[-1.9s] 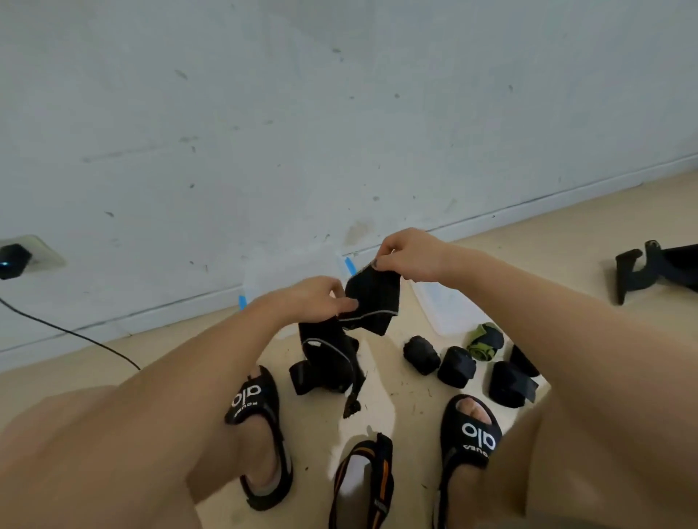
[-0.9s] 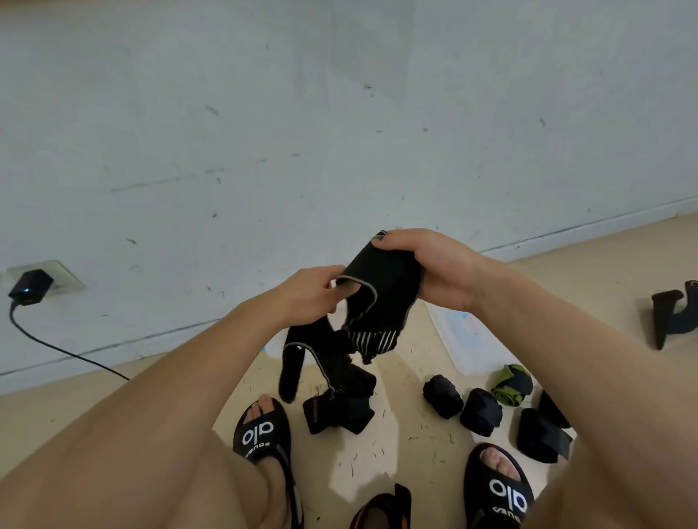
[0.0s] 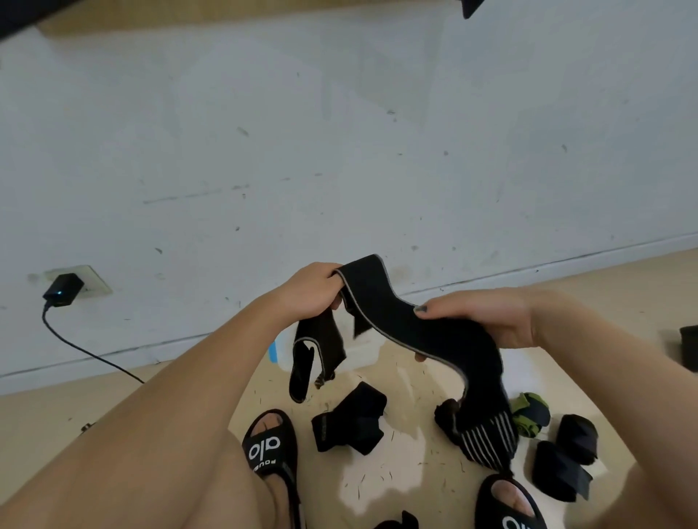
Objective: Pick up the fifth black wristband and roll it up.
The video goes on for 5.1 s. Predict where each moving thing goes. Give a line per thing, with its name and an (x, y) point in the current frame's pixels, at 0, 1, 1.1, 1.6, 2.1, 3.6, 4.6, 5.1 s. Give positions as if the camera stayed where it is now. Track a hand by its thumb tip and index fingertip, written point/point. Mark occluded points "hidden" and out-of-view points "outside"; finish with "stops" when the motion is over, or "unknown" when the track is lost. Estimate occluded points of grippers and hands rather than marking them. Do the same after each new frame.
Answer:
black wristband with grey edges: (409, 325) (441, 351) (434, 367) (362, 357) (395, 327) (346, 352) (389, 317) (374, 294)
left hand: (341, 274)/(342, 298) (359, 287)/(353, 291) (356, 280)/(353, 282) (370, 291)/(365, 281) (329, 315)/(311, 314) (322, 293)/(320, 286) (326, 241)/(329, 226) (324, 250)/(338, 232)
right hand: (415, 315)/(407, 337) (416, 298)/(389, 272) (418, 306)/(388, 290) (358, 330)/(361, 343) (404, 301)/(411, 310) (463, 293)/(440, 288) (399, 259)/(386, 245) (391, 281)/(370, 240)

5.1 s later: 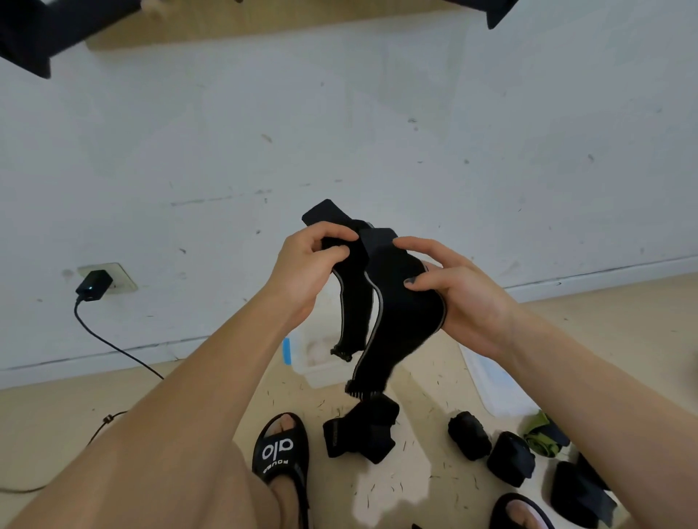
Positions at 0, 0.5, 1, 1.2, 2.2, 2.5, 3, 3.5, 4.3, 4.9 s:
black wristband with grey edges: (390, 300) (393, 335) (380, 313) (384, 319) (375, 316) (369, 319) (367, 302) (373, 325) (391, 308) (383, 298)
left hand: (342, 255)/(357, 237) (350, 235)/(368, 237) (361, 252)/(367, 235) (361, 255)/(368, 235) (362, 256)/(371, 233) (363, 255)/(373, 231) (357, 225)/(350, 199) (364, 226)/(358, 198) (371, 218)/(368, 211) (360, 216)/(383, 237)
right hand: (409, 287)/(389, 246) (388, 278)/(381, 267) (380, 289)/(380, 271) (379, 287)/(379, 275) (376, 291)/(386, 282) (378, 294)/(378, 287) (377, 282)/(362, 278) (381, 258)/(367, 262) (402, 233)/(383, 248) (394, 241)/(380, 249)

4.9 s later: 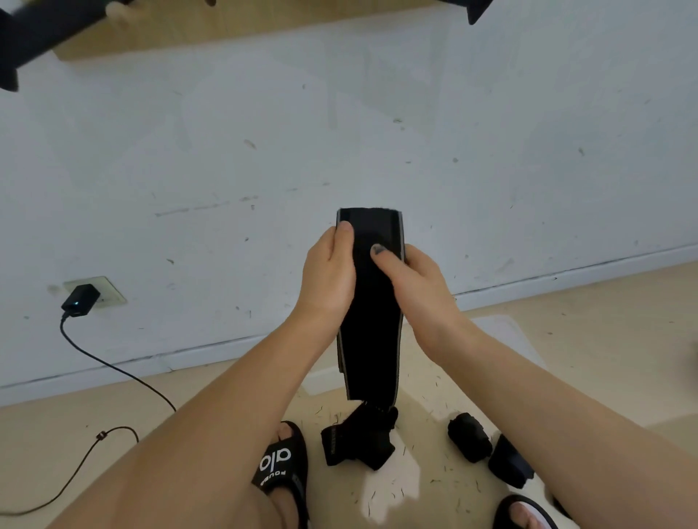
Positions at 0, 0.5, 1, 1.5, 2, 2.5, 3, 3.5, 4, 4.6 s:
black wristband with grey edges: (371, 305) (383, 330) (397, 311) (419, 318) (408, 314) (410, 316) (387, 315) (394, 320) stops
left hand: (344, 222)/(369, 242) (364, 242)/(376, 260) (396, 258)/(398, 271) (404, 282)/(393, 261) (395, 270)/(399, 255) (393, 286)/(397, 273) (382, 254)/(378, 267) (378, 255)/(387, 247) (380, 259)/(394, 252) (389, 262)/(401, 247)
right hand: (379, 247)/(366, 254) (385, 280)/(370, 285) (418, 278)/(406, 285) (430, 281)/(421, 281) (423, 278)/(428, 257) (420, 281)/(433, 251) (410, 263)/(408, 263) (408, 256)/(399, 259) (407, 252)/(398, 255) (408, 256)/(400, 264)

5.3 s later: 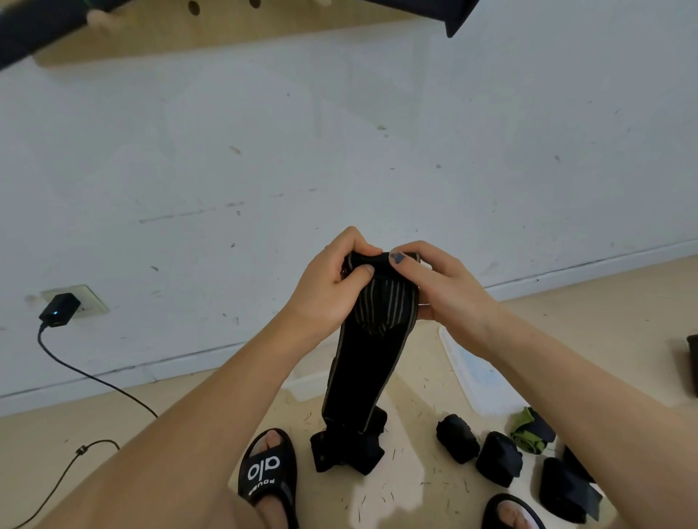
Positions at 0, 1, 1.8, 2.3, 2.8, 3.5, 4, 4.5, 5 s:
black wristband with grey edges: (374, 322) (386, 318) (373, 313) (389, 317) (384, 310) (387, 301) (385, 298) (386, 308) (381, 306)
left hand: (368, 264)/(376, 264) (367, 262)/(374, 252) (350, 258)/(358, 248) (376, 273)/(384, 251) (365, 263)/(377, 252) (367, 257)/(372, 250) stops
right hand: (394, 254)/(383, 265) (388, 265)/(382, 262) (399, 237)/(391, 236) (393, 244)/(385, 257) (391, 251)/(387, 251) (385, 256)/(387, 258) stops

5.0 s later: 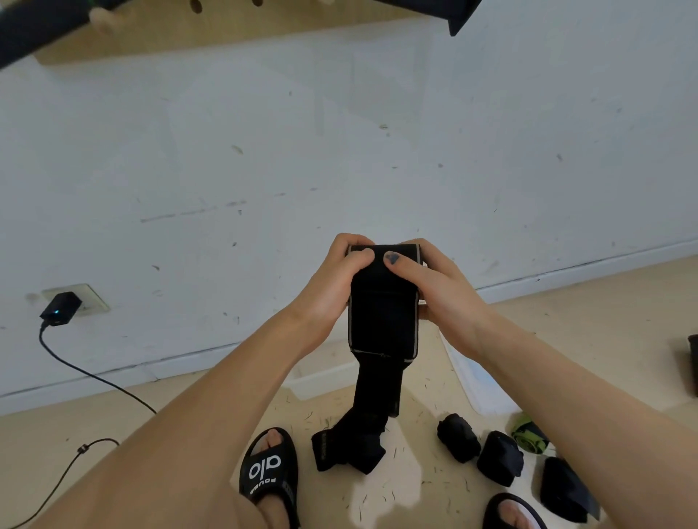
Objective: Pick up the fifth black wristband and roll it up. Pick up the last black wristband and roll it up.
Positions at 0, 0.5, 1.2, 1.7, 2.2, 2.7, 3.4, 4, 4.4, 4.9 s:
black wristband with grey edges: (384, 305) (387, 301) (383, 287) (360, 258) (371, 264) (395, 277) (404, 298) (440, 359) (423, 407) (419, 428)
left hand: (371, 253)/(378, 250) (375, 250)/(375, 254) (370, 263)/(371, 245) (351, 258)/(345, 240) (371, 267)/(365, 255) (388, 272)/(391, 271) (408, 279)/(405, 289) (449, 348)/(433, 339) (443, 413)/(418, 403) (436, 430)/(404, 421)
right hand: (387, 254)/(385, 259) (383, 255)/(382, 257) (384, 252)/(377, 257) (379, 290)/(389, 263) (399, 274)/(380, 266) (410, 257)/(410, 272) (423, 256)/(418, 258) (439, 291)/(435, 312) (468, 381)/(469, 390) (455, 442)/(452, 433)

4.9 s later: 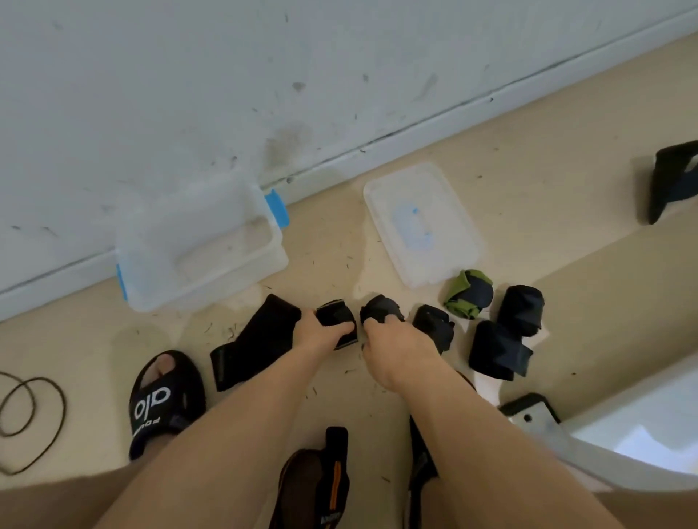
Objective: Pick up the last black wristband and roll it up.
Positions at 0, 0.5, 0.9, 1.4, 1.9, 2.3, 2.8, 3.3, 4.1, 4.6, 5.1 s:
plain black wrist strap: (257, 341) (257, 341) (267, 336) (263, 342) (220, 369) (64, 417) outside (3, 369) outside outside outside
black wristband with orange stripes: (314, 483) (314, 483) (314, 483) (289, 502) (237, 502) outside outside outside hidden hidden hidden
left hand: (355, 323)/(321, 315) (315, 330)/(300, 314) (262, 388)/(245, 339) (245, 366)/(228, 340) (194, 372)/(171, 367) (14, 362)/outside outside/(16, 337) outside outside outside outside/(14, 301)
right hand: (370, 342)/(369, 328) (344, 353)/(342, 349) (327, 430)/(326, 402) (326, 440)/(324, 435) (297, 410)/(299, 408) (232, 358)/(213, 372) (113, 360)/(52, 355) (76, 213)/(5, 220) outside outside/(12, 230) outside

